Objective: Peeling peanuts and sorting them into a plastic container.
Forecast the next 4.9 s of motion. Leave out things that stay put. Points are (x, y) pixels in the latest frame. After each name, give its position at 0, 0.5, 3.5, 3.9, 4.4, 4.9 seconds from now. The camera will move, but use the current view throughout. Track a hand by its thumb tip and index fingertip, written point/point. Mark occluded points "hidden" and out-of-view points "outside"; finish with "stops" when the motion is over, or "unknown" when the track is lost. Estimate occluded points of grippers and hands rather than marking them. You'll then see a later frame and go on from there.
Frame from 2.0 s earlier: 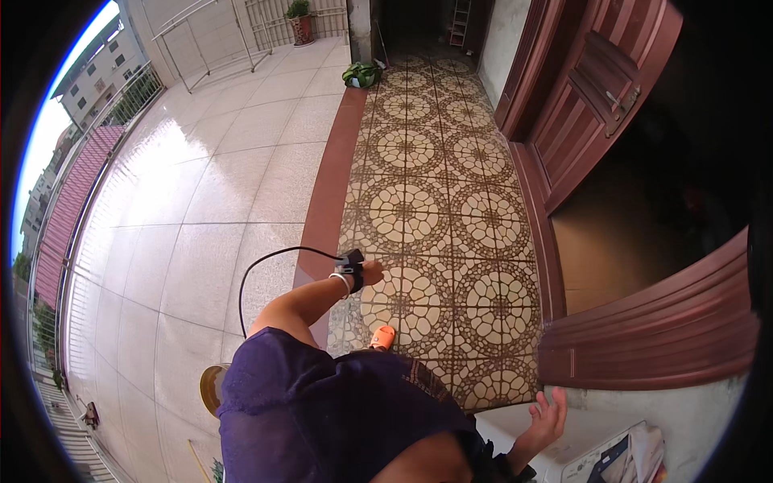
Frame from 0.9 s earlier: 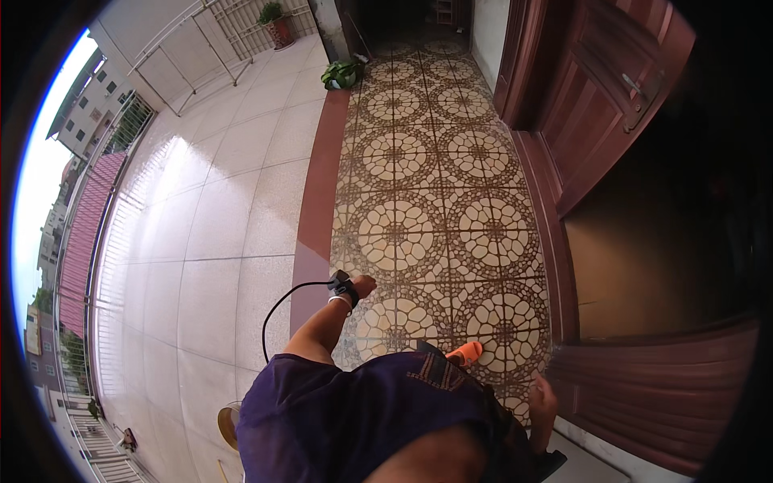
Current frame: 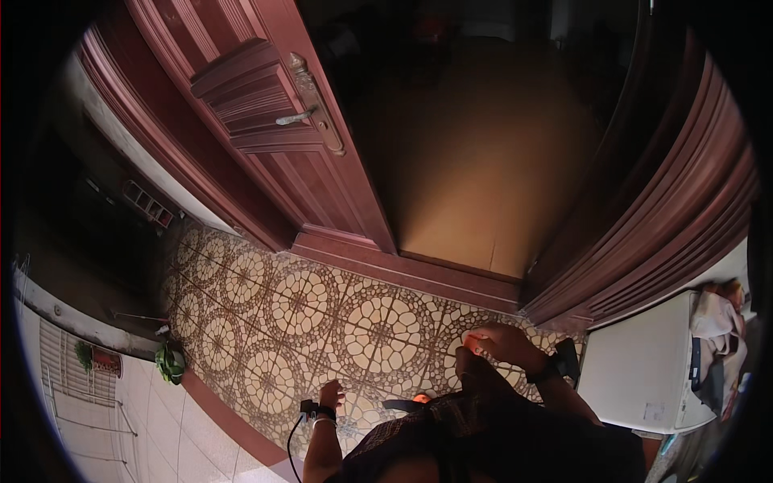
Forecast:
left hand: (338, 380)/(340, 382) (339, 337)/(340, 338) (465, 38)/(464, 40) (452, 48)/(455, 48) (460, 37)/(459, 38) (467, 32)/(467, 34)
right hand: (480, 337)/(475, 330) (485, 200)/(480, 194) (548, 79)/(548, 77) (528, 49)/(528, 48) (532, 54)/(533, 54) (516, 34)/(516, 34)

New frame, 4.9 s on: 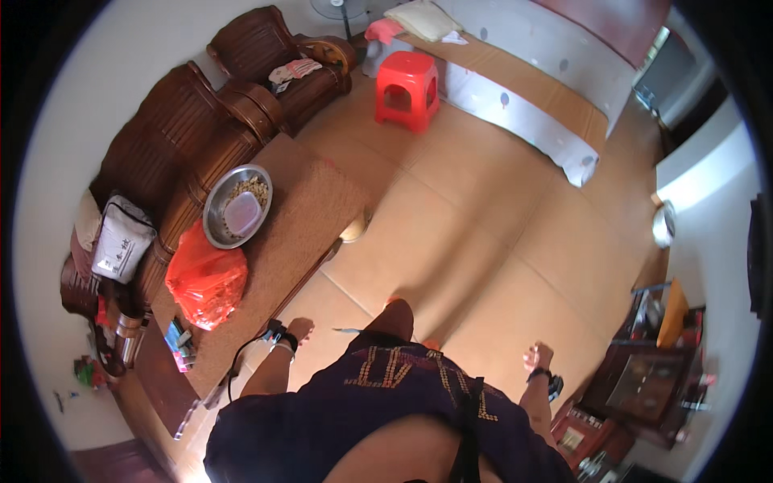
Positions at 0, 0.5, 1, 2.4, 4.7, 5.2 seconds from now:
red plastic stool: (407, 89) (407, 89) (407, 89) (402, 93) (394, 336) (402, 337)
left hand: (319, 319)/(317, 322) (386, 211)/(385, 211) (374, 222)/(373, 232) (529, 162)/(532, 176) (553, 295)/(549, 301) (506, 248)/(506, 249)
right hand: (536, 341)/(534, 346) (558, 248)/(556, 254) (510, 147)/(508, 152) (396, 81)/(391, 75) (441, 302)/(432, 309) (476, 164)/(463, 164)

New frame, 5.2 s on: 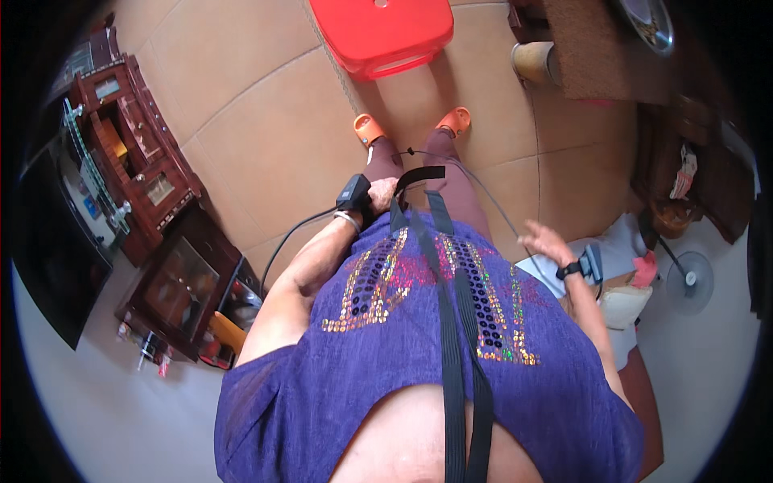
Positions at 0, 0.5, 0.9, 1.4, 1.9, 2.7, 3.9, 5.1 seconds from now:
left hand: (406, 196)/(405, 194) (440, 166)/(437, 146) (385, 100)/(352, 79) (392, 85)/(380, 91) outside unknown
right hand: (522, 235)/(528, 221) (580, 149)/(570, 138) (664, 228)/(652, 201) (670, 189)/(663, 167) (583, 172)/(582, 182) (519, 43)/(518, 51) (480, 37)/(489, 38) (466, 56)/(469, 56)

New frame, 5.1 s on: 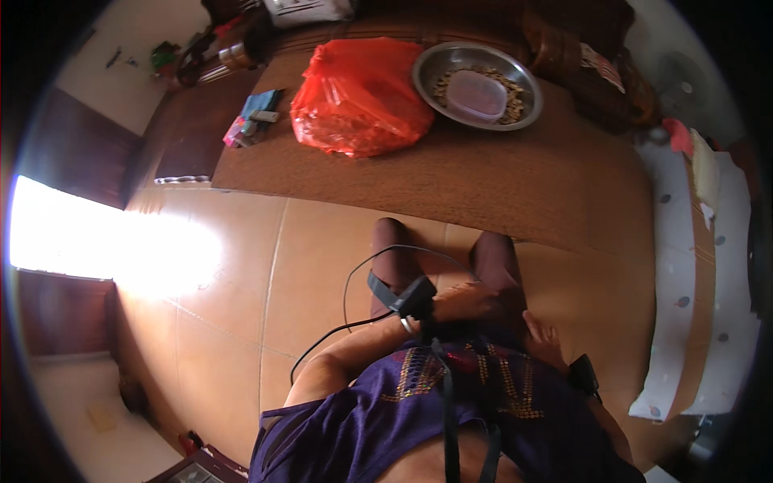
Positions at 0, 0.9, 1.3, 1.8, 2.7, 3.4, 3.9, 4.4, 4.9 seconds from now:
white smartphone: hidden hidden hidden hidden (558, 338) (513, 220) (476, 216) (477, 220) (471, 222)
left hand: (485, 306)/(495, 291) (515, 315)/(521, 300) (517, 316)/(524, 303) (513, 308)/(521, 297) (501, 301)/(514, 287) (479, 213)/(505, 212) (433, 192)/(487, 187) (433, 196)/(481, 190) (428, 198)/(479, 193)
right hand: (525, 333)/(525, 329) (540, 328)/(543, 309) (529, 342)/(533, 338) (527, 338)/(533, 333) (581, 340)/(580, 336) (533, 244)/(536, 234) (494, 275)/(494, 253) (484, 274)/(481, 258) (489, 273)/(484, 254)

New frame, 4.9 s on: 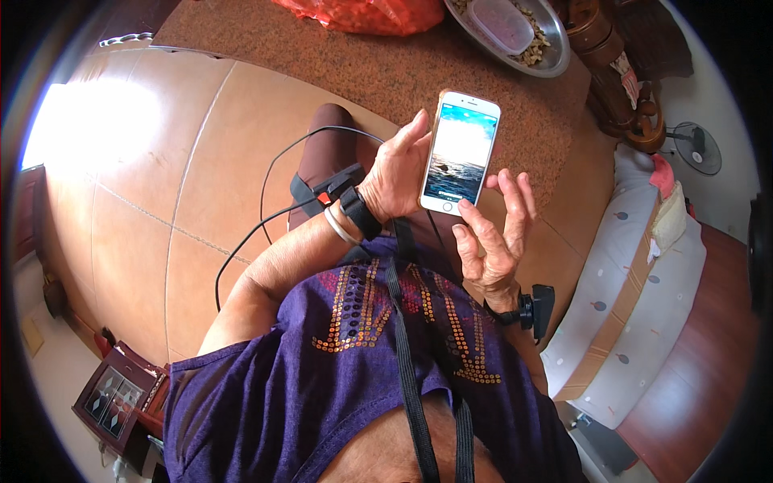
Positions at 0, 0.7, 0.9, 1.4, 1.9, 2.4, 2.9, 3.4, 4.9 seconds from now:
white smartphone: (460, 153) (452, 147) (442, 140) (443, 145) (443, 152) (370, 79) (222, 50) (218, 43) (222, 30)
clear plastic peanut container: (500, 27) (500, 27) (500, 27) (500, 27) (500, 27) (500, 27) (500, 27) (501, 31) (445, 220)
translucent plastic lid: (502, 23) (502, 23) (502, 23) (502, 23) (502, 23) (502, 23) (502, 23) (507, 26) (447, 214)
left hand: (421, 103)/(483, 124) (415, 102)/(469, 114) (405, 99)/(461, 108) (412, 100)/(464, 114) (415, 106)/(463, 124) (337, 46)/(388, 52) (208, 40)/(217, 37) (212, 28)/(215, 33) (448, 183)/(463, 166)
right hand: (462, 222)/(465, 199) (458, 217)/(458, 194) (447, 211)/(444, 189) (479, 158)/(485, 120) (487, 167)/(478, 132) (467, 105)/(465, 82) (529, 51)/(542, 48) (526, 43)/(524, 48) (476, 181)/(479, 160)

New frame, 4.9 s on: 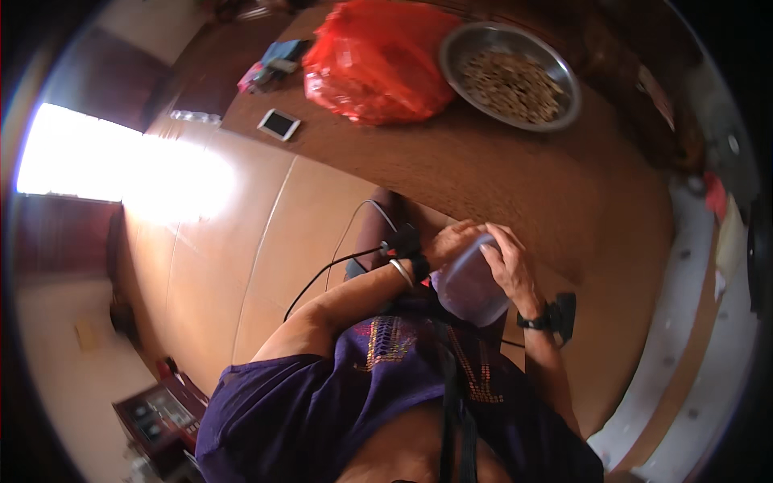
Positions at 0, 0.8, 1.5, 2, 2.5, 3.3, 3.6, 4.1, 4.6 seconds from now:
clear plastic peanut container: (471, 284) (476, 244) (480, 180) (481, 179) (498, 177) stops
translucent plastic lid: (469, 278) (543, 273) (554, 214) stops
metal basin of peanuts: (510, 76) (510, 76) (510, 76) (510, 76) (521, 87) (515, 74) stops
red plastic bag: (378, 60) (378, 60) (378, 60) (378, 60) (389, 58) (386, 65) (373, 83) (378, 86) (380, 85)
left hand: (476, 250)/(488, 232) (459, 202)/(464, 209) (457, 147)/(452, 142) (460, 171)/(455, 154) (364, 47)/(354, 33) (357, 44)/(352, 39) (352, 48)/(362, 47) (370, 65)/(369, 58) (338, 60)/(337, 51)
right hand: (490, 244)/(494, 224) (590, 252)/(589, 239) (586, 234)/(590, 233) (545, 140)/(545, 122) (548, 150)/(548, 138) (438, 79)/(434, 69) (365, 76)/(374, 68) (376, 46)/(390, 48) (404, 35)/(396, 23)

